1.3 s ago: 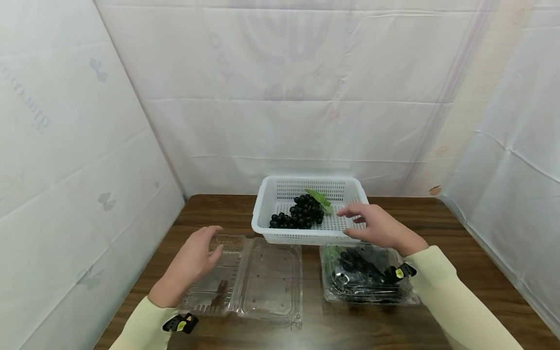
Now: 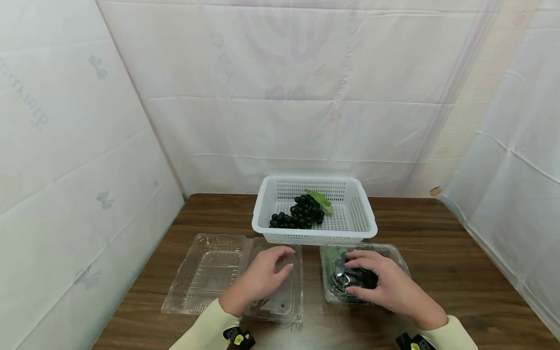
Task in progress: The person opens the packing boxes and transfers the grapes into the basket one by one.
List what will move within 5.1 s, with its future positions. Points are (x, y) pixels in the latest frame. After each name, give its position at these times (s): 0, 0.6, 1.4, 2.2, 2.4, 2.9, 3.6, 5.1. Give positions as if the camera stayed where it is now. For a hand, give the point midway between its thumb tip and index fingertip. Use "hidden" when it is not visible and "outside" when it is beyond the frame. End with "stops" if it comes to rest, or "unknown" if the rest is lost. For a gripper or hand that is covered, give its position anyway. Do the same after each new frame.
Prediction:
left hand: (287, 261) (303, 272) (317, 277) (320, 277) stops
right hand: (340, 280) (338, 289) (340, 289) (335, 288) (332, 288) (329, 286) (328, 283) (351, 283)

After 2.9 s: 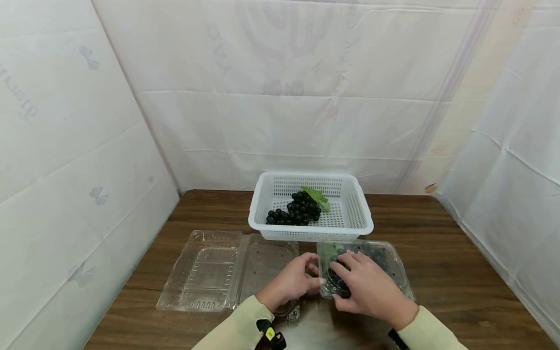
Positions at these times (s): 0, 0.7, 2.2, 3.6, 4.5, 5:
right hand: (326, 283) (324, 279) (347, 279) (380, 281) (384, 271) (394, 256)

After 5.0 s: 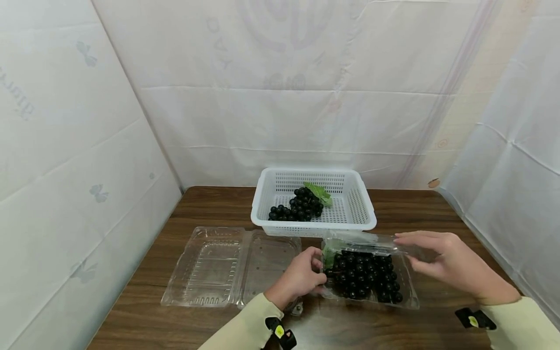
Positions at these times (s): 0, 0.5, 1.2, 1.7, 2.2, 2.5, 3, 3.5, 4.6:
large bunch of black grapes with leaf: (363, 274) (364, 275) (363, 280) (361, 283) (357, 285) (356, 285) stops
clear plastic clamshell box: (367, 267) (368, 266) (369, 269) (369, 268) (376, 266) (379, 265) (383, 268) (384, 273) (377, 282)
left hand: (320, 268) (320, 269) (318, 270) (315, 268) (313, 259) (314, 251) (317, 241) (322, 243) (318, 241)
right hand: (397, 252) (400, 240) (406, 238) (412, 235) (427, 228) (434, 232) (450, 249) (460, 272) (440, 296)

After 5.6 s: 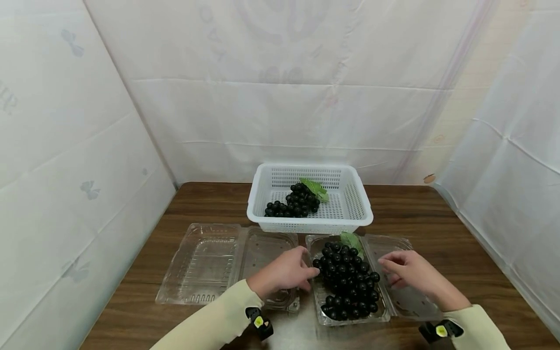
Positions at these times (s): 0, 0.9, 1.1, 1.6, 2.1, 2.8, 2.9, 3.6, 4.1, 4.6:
right hand: (373, 264) (362, 263) (362, 256) (339, 247) (328, 255) (323, 257) stops

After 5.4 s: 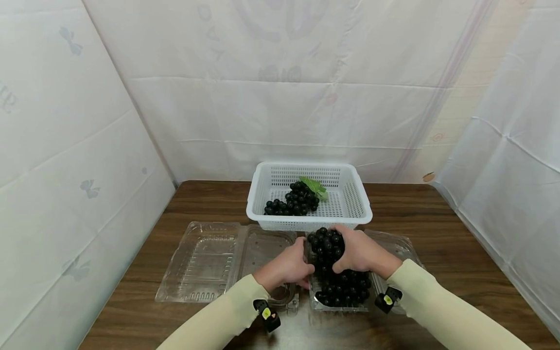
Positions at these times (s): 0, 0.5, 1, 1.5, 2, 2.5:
large bunch of black grapes with leaf: (339, 267) (342, 263) (346, 256) (350, 241) (354, 214) (356, 193)
right hand: (324, 249) (327, 243) (330, 235) (333, 219) (337, 191) (340, 169)

